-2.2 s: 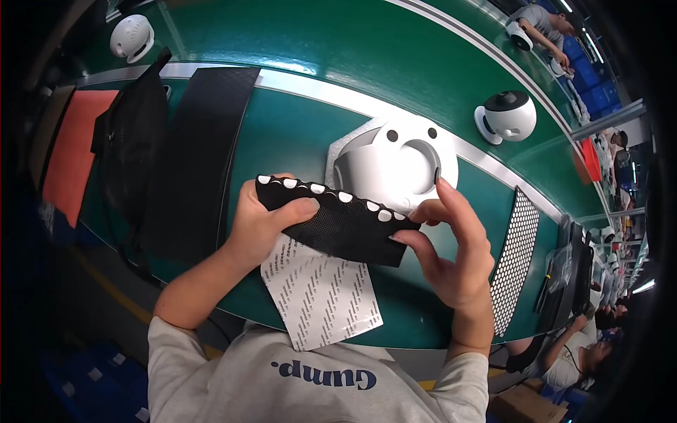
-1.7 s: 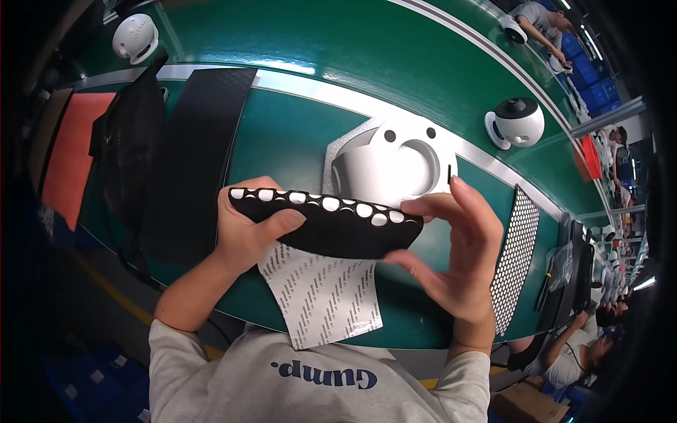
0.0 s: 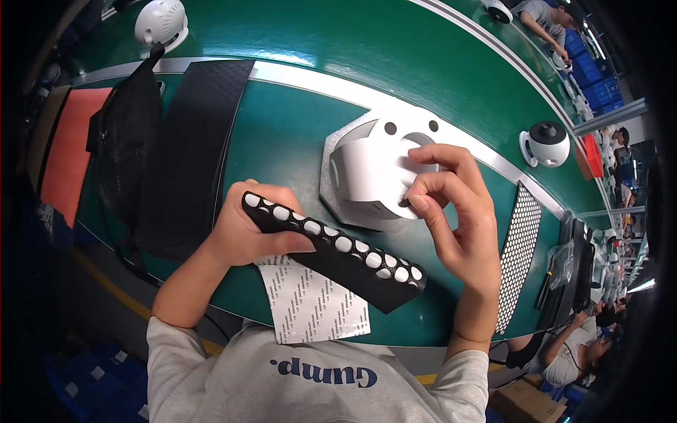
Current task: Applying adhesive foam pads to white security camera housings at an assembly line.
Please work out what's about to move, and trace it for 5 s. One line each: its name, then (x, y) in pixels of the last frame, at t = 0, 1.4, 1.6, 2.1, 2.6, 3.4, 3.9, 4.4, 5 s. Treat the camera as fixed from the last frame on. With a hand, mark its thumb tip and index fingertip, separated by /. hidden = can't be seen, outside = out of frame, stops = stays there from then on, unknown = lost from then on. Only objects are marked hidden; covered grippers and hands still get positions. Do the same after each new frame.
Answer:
black foam pad sheet with white backing: (328, 264) (321, 214) (318, 212) (315, 207) (332, 243) (329, 231) (332, 220) (330, 215) hidden
white security camera: (389, 169) (389, 169) (389, 169) (389, 169) (389, 165) (387, 166) (390, 160) (394, 156) hidden
small round black foam pad: (404, 203) (385, 180) stops
small round black foam pad: hidden hidden hidden (400, 196) (431, 176) (421, 173) (423, 200) (416, 183) (415, 189)
left hand: (309, 250)/(297, 233) (308, 202)/(293, 202) (303, 196)/(286, 201) (302, 186)/(285, 192) (322, 254)/(318, 234) (311, 238)/(314, 217) (315, 227)/(316, 206) (310, 222)/(315, 202) unknown
right hand: (416, 199)/(418, 196) (382, 235)/(404, 211) (386, 232)/(405, 208) (400, 206)/(406, 192) (433, 182)/(443, 166) (430, 181)/(435, 165) (430, 208)/(427, 181) (428, 195)/(433, 176) (427, 210)/(427, 189)

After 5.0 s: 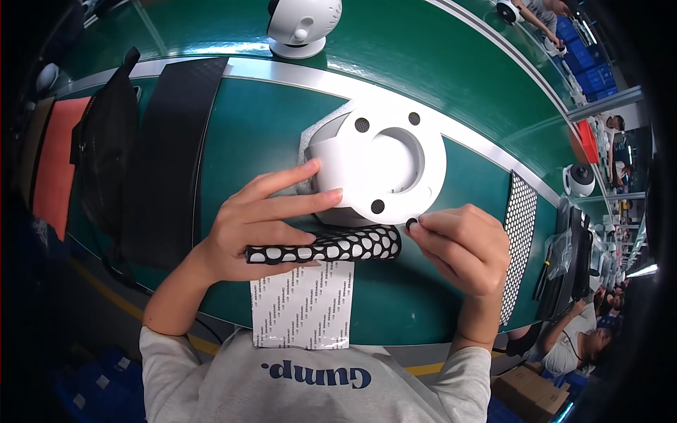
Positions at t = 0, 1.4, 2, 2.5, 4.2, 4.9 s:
white security camera: hidden (385, 164) (382, 163) (381, 167) (574, 144) (606, 161)
small round black foam pad: (378, 206) (378, 206) (375, 207) (391, 223) hidden hidden
small round black foam pad: (411, 224) (428, 193) hidden hidden hidden hidden
right hand: (424, 247)/(425, 226) (439, 190)/(445, 184) (441, 204)/(449, 195) (432, 238)/(443, 185) (484, 133)/(491, 130) (517, 148)/(533, 161)

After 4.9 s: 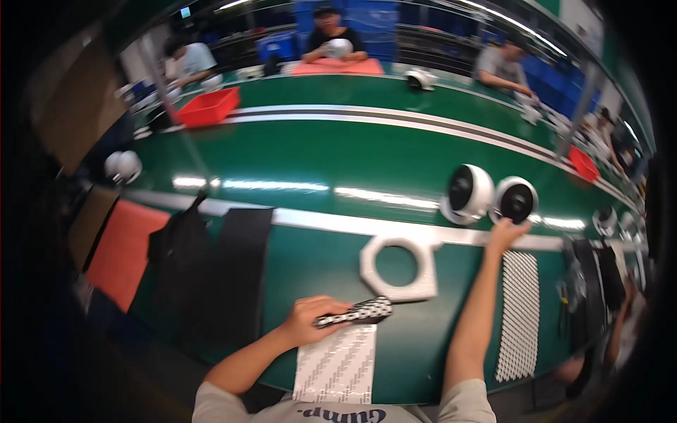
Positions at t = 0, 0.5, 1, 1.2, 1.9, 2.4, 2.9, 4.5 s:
black foam pad sheet with white backing: (347, 323) (347, 325) (343, 324) (341, 323) (326, 286) stops
white security camera: (514, 202) (524, 205) (533, 209) (592, 243) stops
left hand: (348, 324)/(345, 313) (350, 321)/(347, 308) (349, 321)/(348, 310) (346, 317)/(343, 306) (306, 267)/(313, 269) stops
right hand: (511, 218)/(529, 222) (527, 223)/(518, 215) (537, 233)/(537, 236) (554, 220)/(556, 218) (343, 275)/(340, 261) stops

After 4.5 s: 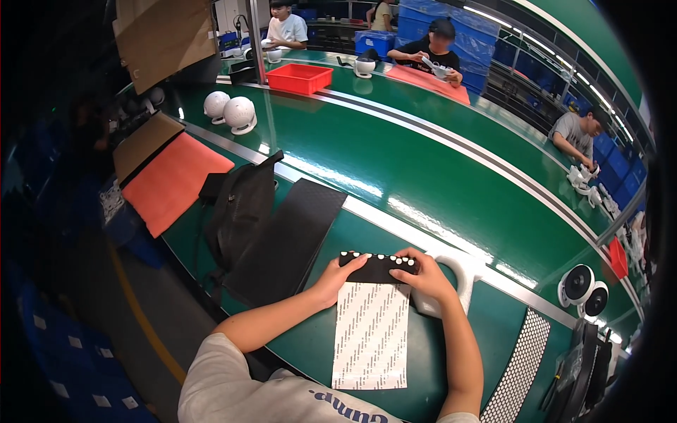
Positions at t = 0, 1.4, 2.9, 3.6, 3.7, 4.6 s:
black foam pad sheet with white backing: (376, 279) (366, 276) (398, 248) (406, 252) (405, 249) (415, 250)
left hand: (365, 257)/(368, 261) (351, 252)/(356, 253) (385, 222)/(374, 215) (390, 230)/(392, 219) stops

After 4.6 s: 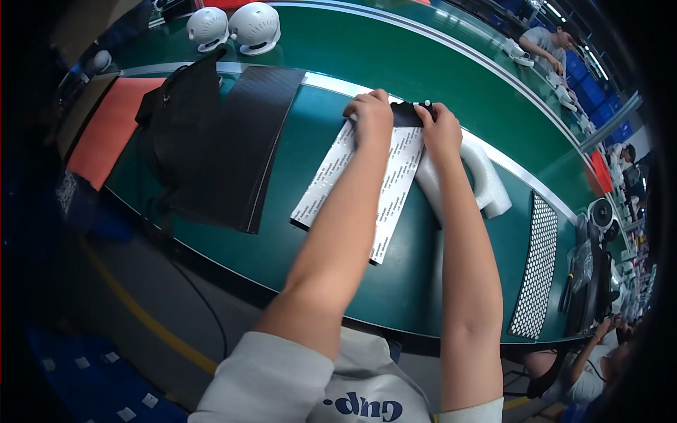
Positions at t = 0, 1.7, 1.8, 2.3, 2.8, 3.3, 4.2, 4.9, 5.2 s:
black foam pad sheet with white backing: (402, 127) (412, 135) (412, 133) (408, 132) (387, 131) (387, 107) (351, 132) (355, 141) (367, 134)
white security camera: (255, 27) (255, 27) (255, 27) (255, 27) (255, 27) (255, 27) (255, 27) (401, 61) (420, 69)
left hand: (372, 106)/(364, 96) (395, 99)/(386, 96) (396, 100)/(386, 97) (400, 97)/(382, 88) (384, 92)/(372, 82) (385, 64)/(361, 66) (334, 121)/(326, 112) (337, 133)/(320, 122) (350, 123)/(335, 114)
right hand: (417, 106)/(427, 115) (418, 111)/(426, 112) (418, 111)/(426, 112) (420, 112)/(428, 109) (405, 110)/(415, 108) (412, 92)/(415, 92) (387, 106)/(394, 119) (384, 90)/(386, 89) (428, 46)/(427, 61)

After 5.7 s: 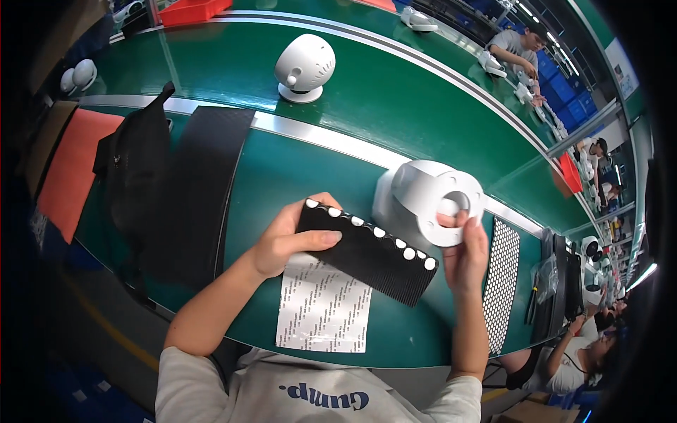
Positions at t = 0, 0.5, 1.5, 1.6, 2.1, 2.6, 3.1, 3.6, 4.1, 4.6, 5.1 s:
black foam pad sheet with white backing: (360, 259) (371, 275) (297, 262) (289, 249) (296, 228) (288, 221) (273, 216) (272, 214) (273, 210) (284, 211) (293, 213)
white security camera: (436, 199) (376, 203) (376, 203) (376, 203) (376, 203) (376, 203) (360, 199) (357, 197) (357, 196) (366, 202) (369, 207)
small round black foam pad: hidden hidden hidden hidden (330, 165) (315, 155) (298, 149) (298, 149) (298, 149) (308, 149) (318, 154)
small round black foam pad: hidden hidden hidden hidden (347, 140) (334, 136) (343, 144) (332, 146) (323, 139) (336, 143) (344, 146)
left hand: (337, 238)/(339, 223) (351, 273)/(352, 238) (312, 260)/(307, 247) (304, 249)/(294, 239) (288, 224)/(275, 215) (278, 215)/(268, 207) (267, 215)/(258, 201) (266, 215)/(259, 199) (267, 211)/(261, 196) (279, 216)/(271, 199) (287, 219)/(280, 201)
right hand: (473, 217)/(456, 218) (462, 211)/(469, 190) (326, 266)/(309, 239) (315, 262)/(304, 240) (341, 163)/(350, 138) (330, 175)/(332, 146) (349, 142)/(348, 142) (341, 158)/(336, 141) (338, 159)/(336, 120) (318, 151)/(311, 136) (323, 154)/(320, 142)

